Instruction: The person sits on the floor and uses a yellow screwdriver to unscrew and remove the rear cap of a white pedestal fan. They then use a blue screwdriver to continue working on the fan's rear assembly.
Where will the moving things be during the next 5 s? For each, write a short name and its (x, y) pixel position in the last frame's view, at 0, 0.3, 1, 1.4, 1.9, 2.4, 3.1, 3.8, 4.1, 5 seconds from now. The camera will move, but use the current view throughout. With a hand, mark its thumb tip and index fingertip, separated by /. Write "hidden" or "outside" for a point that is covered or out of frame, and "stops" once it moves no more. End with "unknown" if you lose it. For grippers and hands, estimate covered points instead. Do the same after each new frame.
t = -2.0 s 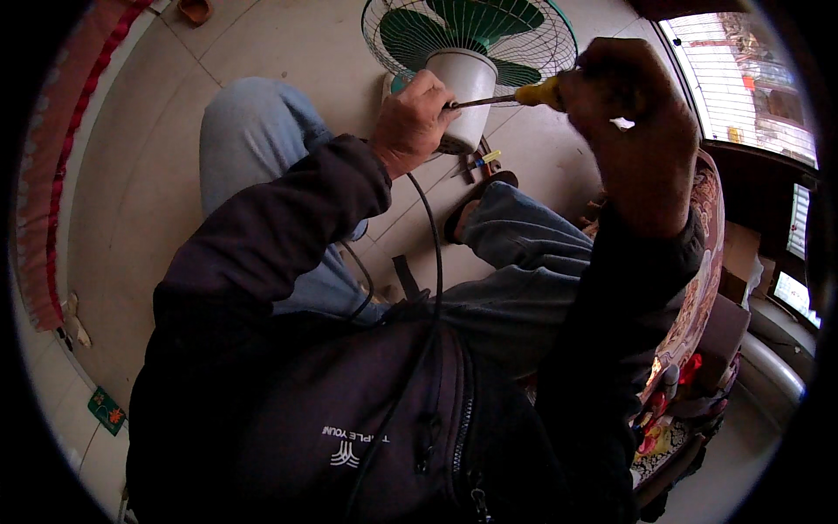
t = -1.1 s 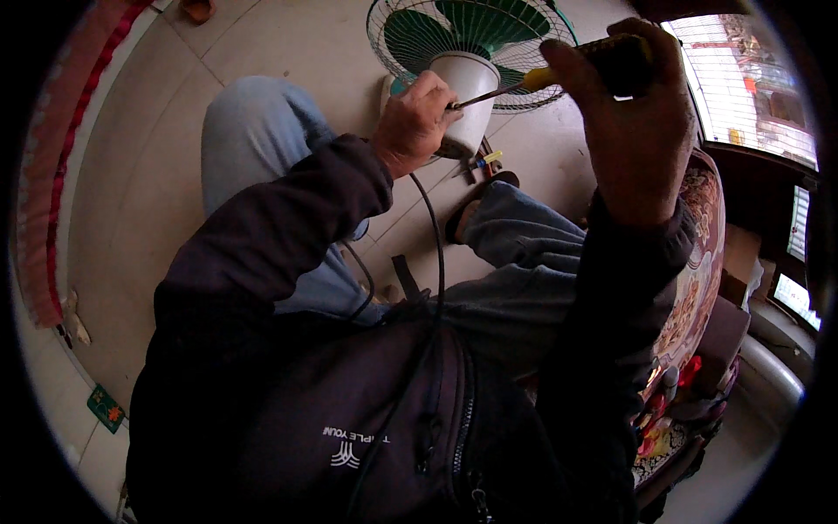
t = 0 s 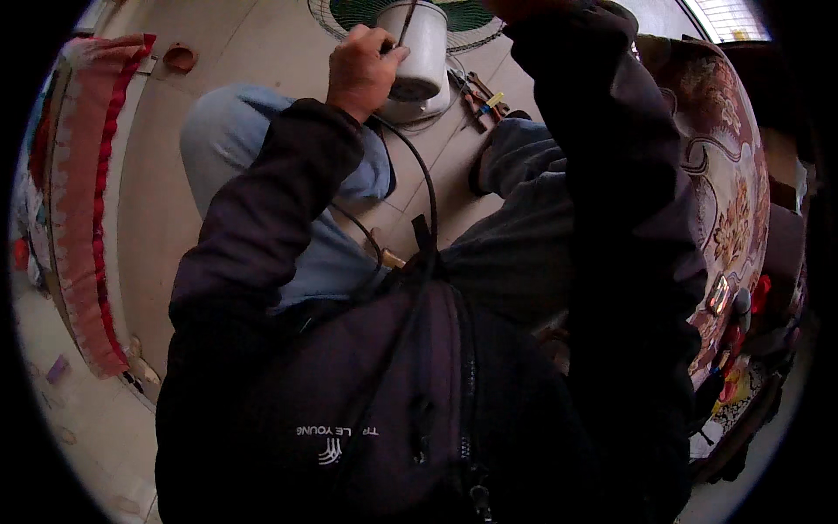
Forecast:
yellow and black screwdriver: (410, 13) (436, 10) outside outside outside outside outside outside outside outside
small dark fan knob: (390, 48) (402, 50) (404, 53) (411, 59) (420, 59) (416, 58) (421, 58) hidden hidden (409, 49)
left hand: (405, 51)/(393, 44) (415, 52)/(402, 45) (414, 54)/(402, 48) (418, 59)/(409, 48) (424, 60)/(416, 50) (422, 61)/(414, 49) (423, 61)/(415, 49) (465, 19)/outside (459, 5)/outside outside

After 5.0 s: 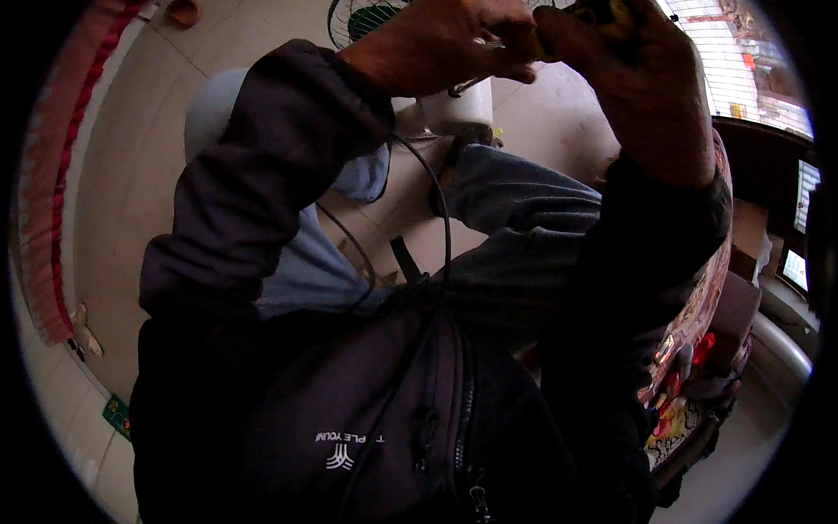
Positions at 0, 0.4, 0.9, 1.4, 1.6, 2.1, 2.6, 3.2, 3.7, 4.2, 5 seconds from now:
yellow and black screwdriver: (557, 29) (541, 45) (533, 50) (545, 51) (544, 60) (544, 60) (551, 66) (551, 57) (559, 68) (560, 65) (571, 68)
left hand: (525, 61)/(531, 45) (443, 50)/(429, 70) (468, 44)/(450, 54) (469, 49)/(449, 58) (464, 49)/(443, 61) (465, 45)/(448, 60) (467, 48)/(445, 61) (471, 47)/(451, 60) (470, 48)/(452, 60) (466, 48)/(447, 60) (471, 51)/(445, 64)
right hand: (536, 20)/(579, 30) (550, 9)/(594, 19) (529, 14)/(566, 15) (569, 38)/(581, 13) (571, 35)/(585, 12) (569, 49)/(586, 13) (579, 42)/(593, 28) (580, 55)/(588, 35) (601, 74)/(588, 45) (592, 50)/(596, 35) (589, 39)/(612, 14)

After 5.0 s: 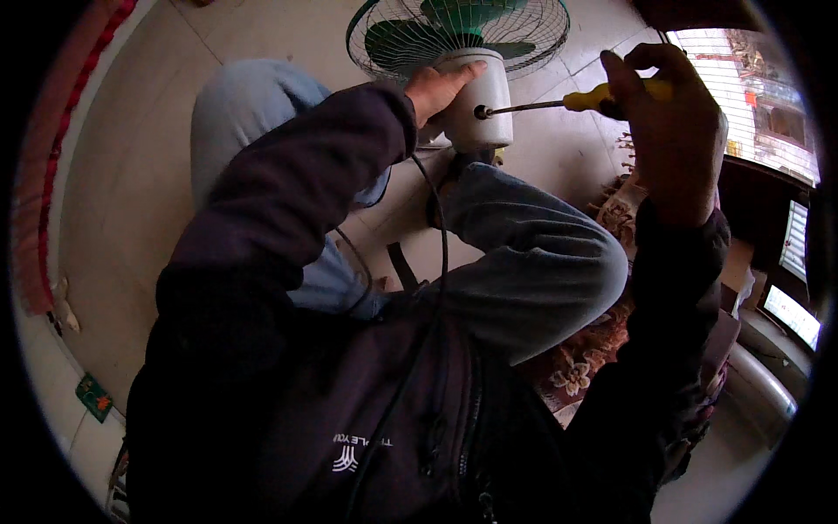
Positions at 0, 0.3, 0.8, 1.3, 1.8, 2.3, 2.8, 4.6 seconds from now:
left hand: (485, 69)/(455, 77) (485, 68)/(458, 75) (486, 67)/(459, 74) (485, 69)/(457, 76) (483, 67)/(460, 75) (487, 68)/(456, 75) (485, 66)/(455, 75) (564, 148)/(576, 115)
right hand: (607, 76)/(632, 54) (599, 84)/(638, 70) (602, 103)/(616, 82) (615, 99)/(612, 61) (601, 127)/(610, 100) (648, 42)/(648, 55) (667, 46)/(637, 62) (621, 125)/(605, 35)

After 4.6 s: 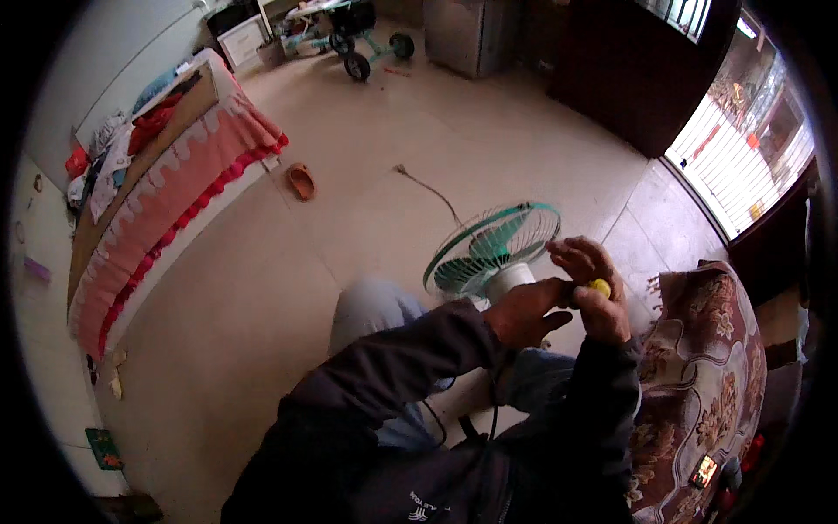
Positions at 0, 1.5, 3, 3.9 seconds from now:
left hand: (570, 320)/(575, 296) (569, 302)/(565, 295) (572, 307)/(567, 296) (576, 307)/(567, 293)
right hand: (584, 296)/(574, 241) (571, 273)/(595, 276) (578, 287)/(597, 273) (583, 289)/(602, 268)

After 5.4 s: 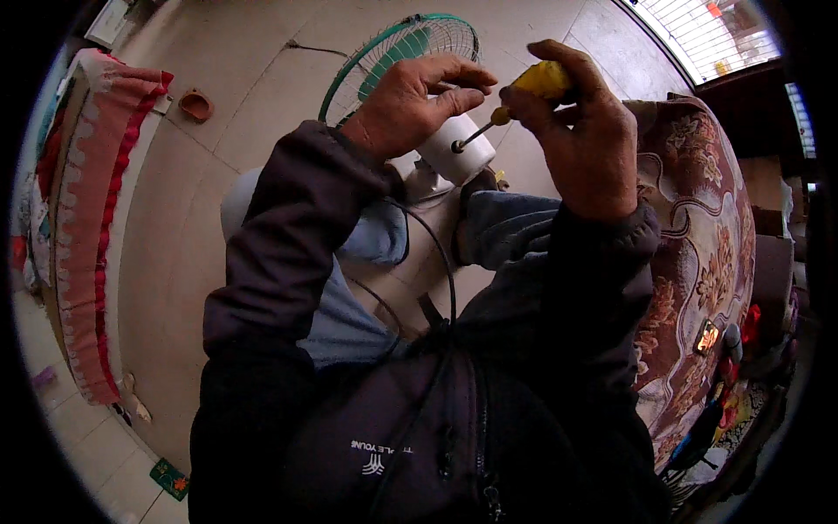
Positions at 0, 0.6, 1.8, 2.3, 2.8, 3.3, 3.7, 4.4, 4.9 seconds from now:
yellow and black screwdriver: (513, 102) (512, 89) (516, 99) (525, 102) (554, 106) (548, 106) (529, 104) (530, 112) (529, 114)
left hand: (475, 99)/(488, 83) (501, 128)/(504, 109) (453, 145)/(456, 122) (459, 147)/(459, 134) stops
right hand: (505, 98)/(535, 54) (492, 101)/(515, 48) (512, 85)/(538, 76) (523, 81)/(549, 79) (573, 66)/(589, 79) (563, 64)/(579, 75) (537, 71)/(557, 76) (530, 82)/(565, 78) (534, 88)/(569, 74)

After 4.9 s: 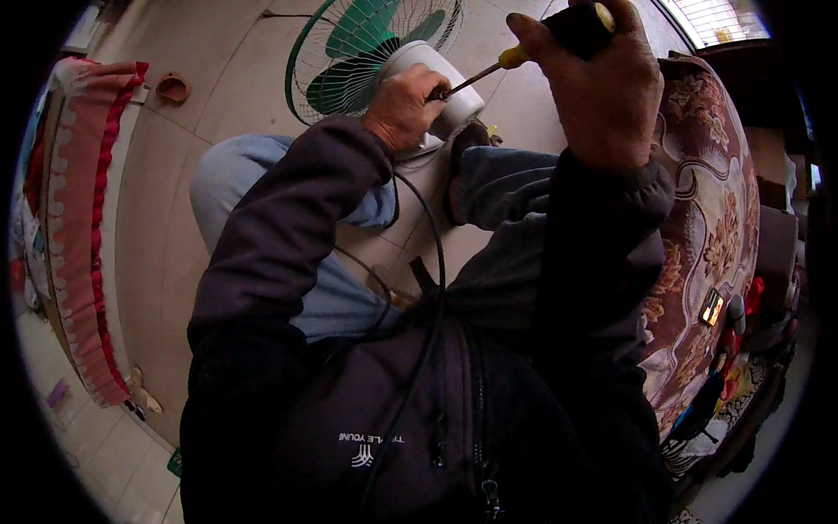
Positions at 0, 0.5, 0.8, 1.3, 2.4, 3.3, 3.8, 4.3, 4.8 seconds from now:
yellow and black screwdriver: (517, 55) (508, 54) (479, 56) (475, 50) (526, 59) (555, 42) (665, 85) (532, 177) (523, 188)
small dark fan knob: (437, 94) (440, 94) (445, 94) (442, 94) (444, 97) (438, 83) (417, 60) (429, 53) (496, 73)
left hand: (442, 103)/(446, 87) (444, 102)/(449, 87) (445, 103)/(449, 89) (450, 104)/(450, 87) (449, 104)/(451, 89) (447, 90)/(444, 73) (423, 62)/(421, 50) (422, 46)/(428, 43) (495, 79)/(500, 59)
right hand: (522, 25)/(563, 12) (516, 33)/(551, 6) (472, 48)/(495, 24) (467, 23)/(510, 1) (540, 21)/outside outside (707, 103)/(741, 78) (573, 84)/(556, 86) (533, 116)/(521, 100)

